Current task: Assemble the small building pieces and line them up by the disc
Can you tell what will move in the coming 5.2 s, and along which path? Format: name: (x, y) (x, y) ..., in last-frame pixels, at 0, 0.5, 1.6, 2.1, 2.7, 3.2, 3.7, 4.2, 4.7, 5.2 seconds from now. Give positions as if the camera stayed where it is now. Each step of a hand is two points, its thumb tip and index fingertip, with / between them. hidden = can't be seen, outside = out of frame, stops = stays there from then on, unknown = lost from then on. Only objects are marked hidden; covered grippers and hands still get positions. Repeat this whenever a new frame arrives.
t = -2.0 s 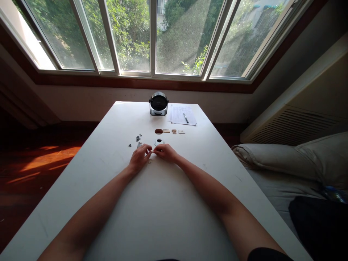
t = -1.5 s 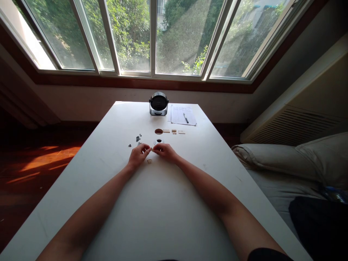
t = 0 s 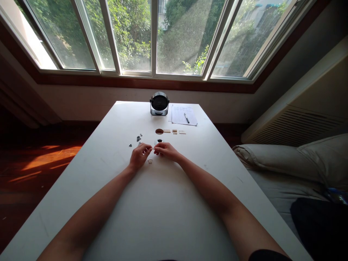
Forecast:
small tan stick piece: (153, 149) (154, 150) (153, 150) (154, 150) (154, 149) (153, 149) (154, 150) (153, 150) (155, 149) (177, 131)
right hand: (155, 149)/(155, 151) (155, 151)/(157, 151) (155, 151)/(155, 151) (155, 151)/(156, 151) (155, 151)/(155, 151) (156, 148)/(155, 151) (155, 150)/(155, 151) (155, 150)/(155, 149) (157, 150)/(156, 149) (178, 131)/(178, 130)

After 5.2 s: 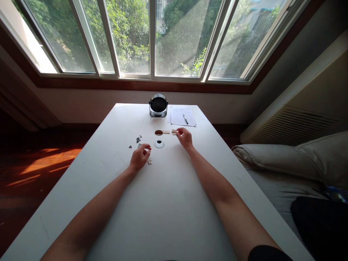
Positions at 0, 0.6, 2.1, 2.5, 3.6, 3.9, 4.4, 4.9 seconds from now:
small tan stick piece: (176, 132) (183, 133) stops
small tan peg piece: (150, 162) (150, 162) (150, 162) (153, 166) (154, 155) (154, 153) stops
left hand: (150, 152)/(151, 149) (151, 152)/(152, 150) (143, 148)/(145, 148) (149, 164)/(154, 162) (154, 156)/(156, 155) (154, 154)/(155, 153) (156, 155)/(158, 156) (155, 152)/(156, 153)
right hand: (177, 133)/(177, 131) (185, 133)/(185, 132) (186, 132)/(185, 132) (179, 138)/(178, 139) (168, 148)/(167, 149) (161, 153)/(159, 155) stops

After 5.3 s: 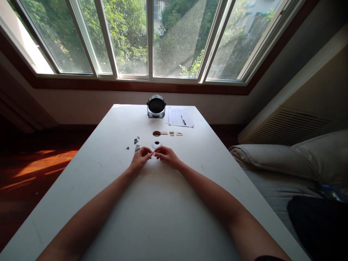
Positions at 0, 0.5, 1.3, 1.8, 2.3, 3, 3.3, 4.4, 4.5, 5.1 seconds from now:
small tan peg piece: (153, 154) (154, 154) (153, 153) (153, 155) (155, 153) (179, 135) stops
left hand: (153, 154)/(152, 153) (154, 154)/(153, 154) (154, 155)/(153, 154) (151, 156)/(152, 155) (152, 156)/(153, 151) (152, 156)/(153, 152) (152, 156)/(154, 153) (136, 149)/(137, 147) (137, 149)/(139, 146) (150, 154)/(152, 152)
right hand: (156, 155)/(155, 153) (155, 155)/(156, 155) (155, 155)/(155, 153) (154, 156)/(155, 156) (157, 154)/(158, 153) (180, 134)/(182, 135) (180, 134)/(182, 136) (183, 134)/(182, 136) (182, 134)/(182, 136) (174, 138)/(173, 140)

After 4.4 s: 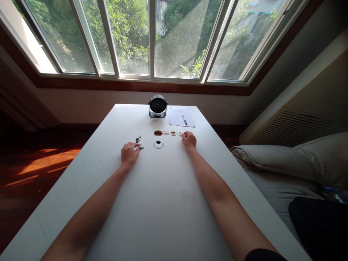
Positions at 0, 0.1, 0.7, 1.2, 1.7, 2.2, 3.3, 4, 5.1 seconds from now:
small tan connector piece: hidden hidden (174, 135) (158, 143) (153, 151) stops
left hand: (138, 148)/(139, 146) (140, 149)/(141, 145) (152, 153)/(154, 152) stops
right hand: (184, 134)/(184, 136) (184, 134)/(183, 136) (175, 138)/(175, 139) (160, 146)/(160, 148) (154, 152)/(154, 152) (154, 152)/(153, 153) (154, 152)/(154, 152) (154, 153)/(154, 152) (154, 150)/(155, 152)

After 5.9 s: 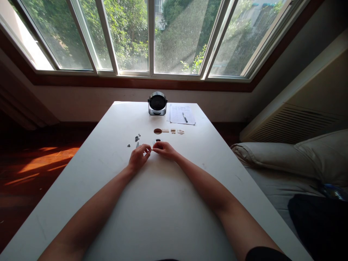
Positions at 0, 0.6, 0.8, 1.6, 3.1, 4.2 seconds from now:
small tan connector piece: (152, 149) (156, 144) (172, 132) (178, 131) (181, 131) (181, 131)
bunch of gray building pieces: (137, 140) (137, 140) (137, 140) (137, 140) hidden (151, 156)
left hand: (149, 152)/(151, 151) (149, 151)/(150, 150) (149, 150)/(150, 150) (149, 151)/(151, 150) (146, 141)/(143, 134) (149, 148)/(153, 146)
right hand: (154, 150)/(154, 150) (157, 144)/(158, 145) (174, 132)/(174, 133) (180, 131)/(181, 131) (163, 149)/(162, 150) (165, 146)/(164, 147)

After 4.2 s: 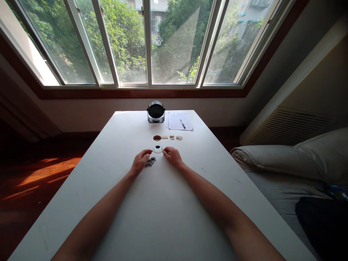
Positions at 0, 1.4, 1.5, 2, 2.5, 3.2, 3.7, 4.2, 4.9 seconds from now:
left hand: (149, 154)/(152, 152) (148, 157)/(149, 157) (150, 158)/(150, 158) (153, 161)/(152, 160) stops
right hand: (164, 152)/(164, 153) (157, 160)/(156, 160) (157, 158)/(155, 160) (155, 159)/(156, 160) (156, 159)/(156, 158) (156, 159)/(156, 159) stops

